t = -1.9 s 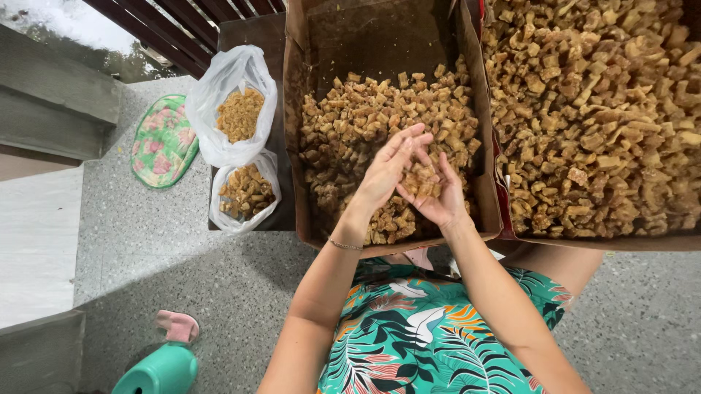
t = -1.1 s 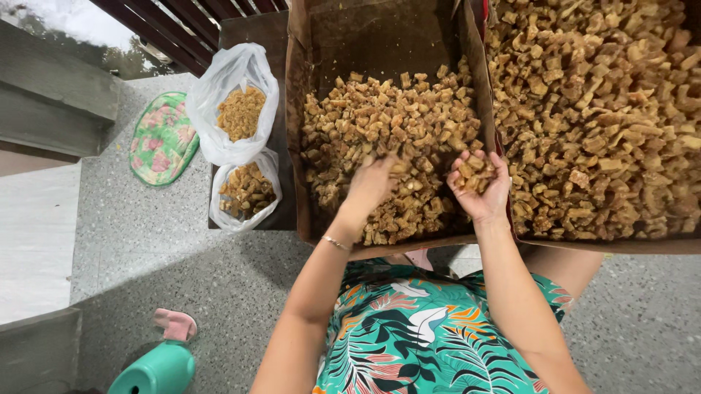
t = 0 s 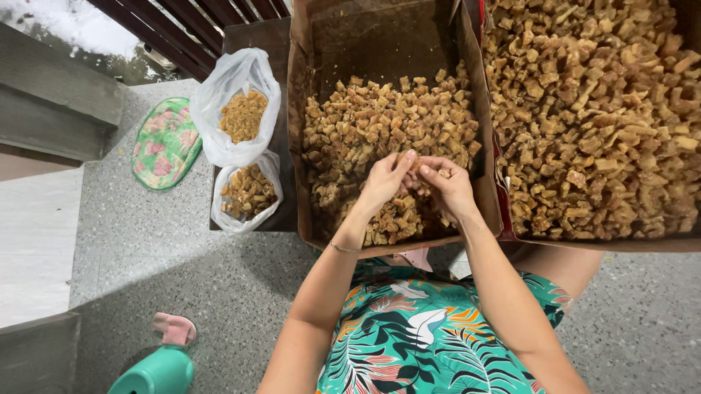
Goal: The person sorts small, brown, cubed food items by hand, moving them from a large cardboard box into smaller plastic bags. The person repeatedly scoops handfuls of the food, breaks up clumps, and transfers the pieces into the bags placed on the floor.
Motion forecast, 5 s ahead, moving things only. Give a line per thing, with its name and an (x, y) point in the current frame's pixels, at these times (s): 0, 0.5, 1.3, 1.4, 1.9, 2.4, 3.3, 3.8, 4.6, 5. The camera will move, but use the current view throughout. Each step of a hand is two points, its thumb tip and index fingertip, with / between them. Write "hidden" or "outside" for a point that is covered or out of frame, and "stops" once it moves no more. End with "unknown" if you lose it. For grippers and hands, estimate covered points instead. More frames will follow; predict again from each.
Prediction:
left hand: (411, 154)/(414, 165) (407, 161)/(417, 167) (415, 160)/(422, 156) (414, 160)/(423, 158) (418, 174)/(425, 158) (392, 161)/(399, 143) (447, 167)/(440, 140) (406, 177)/(413, 146) (412, 164)/(421, 148) (407, 159)/(418, 147)
right hand: (424, 167)/(419, 159) (425, 169)/(420, 163) (430, 167)/(425, 161) (432, 166)/(422, 162) (453, 157)/(434, 152) (445, 162)/(436, 154) (586, 124)/(596, 116) (433, 154)/(419, 152) (439, 156)/(419, 156) (450, 151)/(427, 150)

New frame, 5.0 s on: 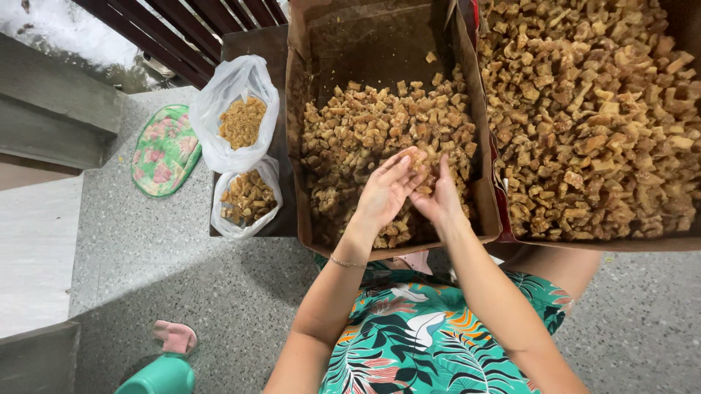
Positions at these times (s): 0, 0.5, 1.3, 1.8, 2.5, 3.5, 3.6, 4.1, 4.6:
handful of brown food cubes: (417, 165) (422, 159) (427, 173) (433, 178) (423, 176) (423, 177) (423, 177) (430, 182) (430, 177)
left hand: (403, 162)/(413, 150) (410, 167)/(409, 156) (419, 162)/(414, 135) (387, 153)/(393, 141) (408, 167)/(402, 150) (407, 164)/(408, 170) (405, 163)/(407, 172) (428, 188)/(436, 168) (415, 182)/(416, 157)
right hand: (445, 154)/(423, 153) (421, 163)/(429, 140) (437, 157)/(421, 154) (441, 160)/(423, 148) (430, 163)/(420, 155) (417, 172)/(412, 161) (417, 172)/(412, 164) (439, 160)/(424, 163) (443, 161)/(431, 152)

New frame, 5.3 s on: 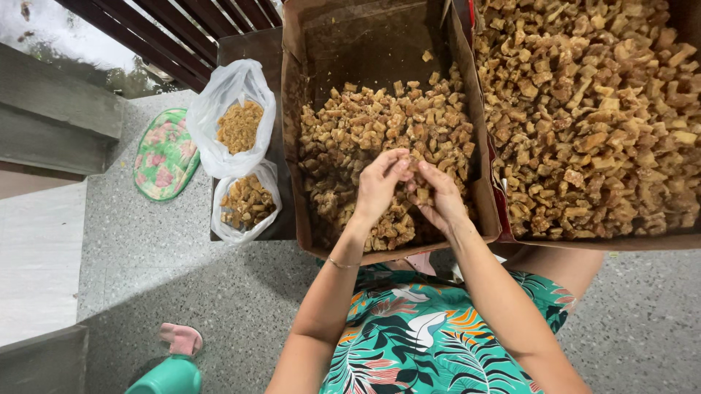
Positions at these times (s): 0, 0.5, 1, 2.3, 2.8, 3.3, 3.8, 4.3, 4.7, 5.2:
handful of brown food cubes: hidden hidden hidden (449, 184) (422, 167) (429, 185) (461, 181) (432, 181) (421, 183) (429, 175)
left hand: (404, 164)/(407, 152) (403, 168)/(407, 146) (396, 172)/(403, 153) (395, 180)/(391, 159) (411, 171)/(418, 152) (420, 178)/(427, 163) (404, 209)/(402, 180) (379, 156)/(402, 152) (411, 161)/(421, 162) (428, 195)/(437, 174)
right hand: (424, 163)/(412, 165) (443, 159)/(428, 155) (618, 113)/(645, 103) (452, 168)/(447, 159) (444, 147)/(414, 152) (456, 152)/(420, 151) (487, 157)/(466, 155) (455, 154)/(429, 153) (443, 148)/(413, 152) (451, 150)/(423, 151)

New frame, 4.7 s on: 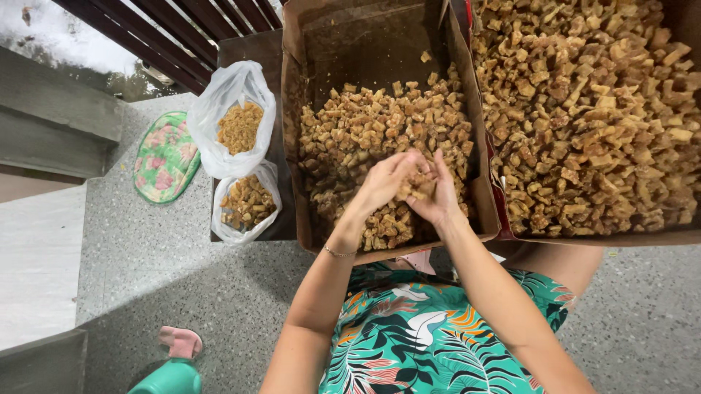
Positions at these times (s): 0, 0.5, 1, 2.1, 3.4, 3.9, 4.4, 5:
left hand: (409, 160)/(419, 161) (426, 194)/(434, 173) (410, 174)/(404, 169) (383, 147)/(404, 148) (391, 160)/(396, 151) (411, 168)/(412, 170) (417, 175)/(417, 159) (400, 154)/(413, 148)
right hand: (441, 147)/(411, 151) (449, 149)/(420, 150) (427, 165)/(416, 159) (446, 156)/(426, 155) (443, 156)/(430, 159) (420, 164)/(412, 163) (455, 153)/(422, 153) (450, 159)/(423, 150)

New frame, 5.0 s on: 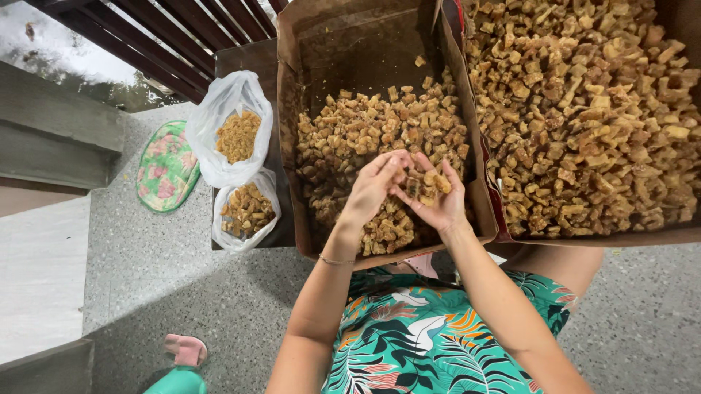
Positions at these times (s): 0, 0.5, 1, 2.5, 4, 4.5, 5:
left hand: (395, 158)/(409, 152) (405, 174)/(412, 161) (399, 167)/(399, 141) (396, 196)/(393, 181) (378, 162)/(395, 171) (400, 173)/(404, 168) (409, 177)/(410, 175)
right hand: (445, 161)/(418, 153) (448, 165)/(425, 152) (447, 163)/(419, 156) (453, 162)/(449, 155) (429, 176)/(415, 165) (428, 172)/(417, 162) (418, 173)/(410, 170)

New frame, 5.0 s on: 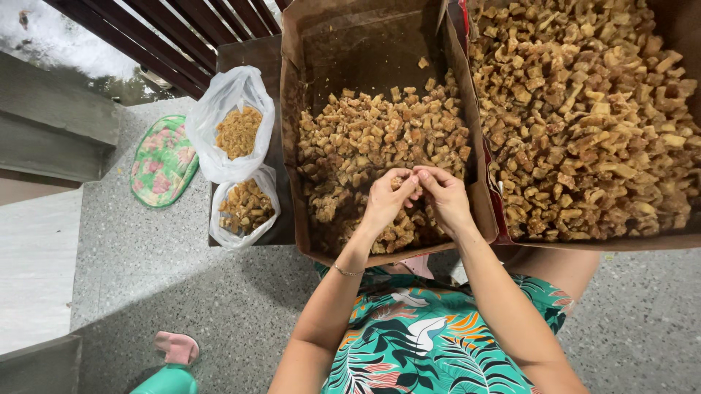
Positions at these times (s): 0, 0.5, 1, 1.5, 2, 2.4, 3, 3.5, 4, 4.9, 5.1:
handful of brown food cubes: (414, 185) (433, 175) (433, 187) (454, 191) (428, 194) (428, 197) (423, 197) (420, 184) (435, 188) (454, 186) (449, 188)
left hand: (414, 178)/(415, 176) (416, 172)/(429, 163) (378, 164)/(381, 152) (387, 191)/(380, 166) (406, 189)/(405, 169) (398, 180)/(405, 166) (401, 173)/(410, 165) (397, 169)/(410, 165) (400, 171)/(405, 163) (381, 213)/(382, 196) (372, 222)/(389, 208)
right hand: (424, 174)/(416, 170) (456, 159)/(432, 161) (452, 162)/(430, 150) (473, 167)/(454, 171) (444, 174)/(423, 170) (434, 184)/(423, 176) (427, 172)/(415, 174) (429, 172)/(417, 170) (450, 168)/(425, 157) (474, 169)/(456, 158) (474, 168)/(453, 158)

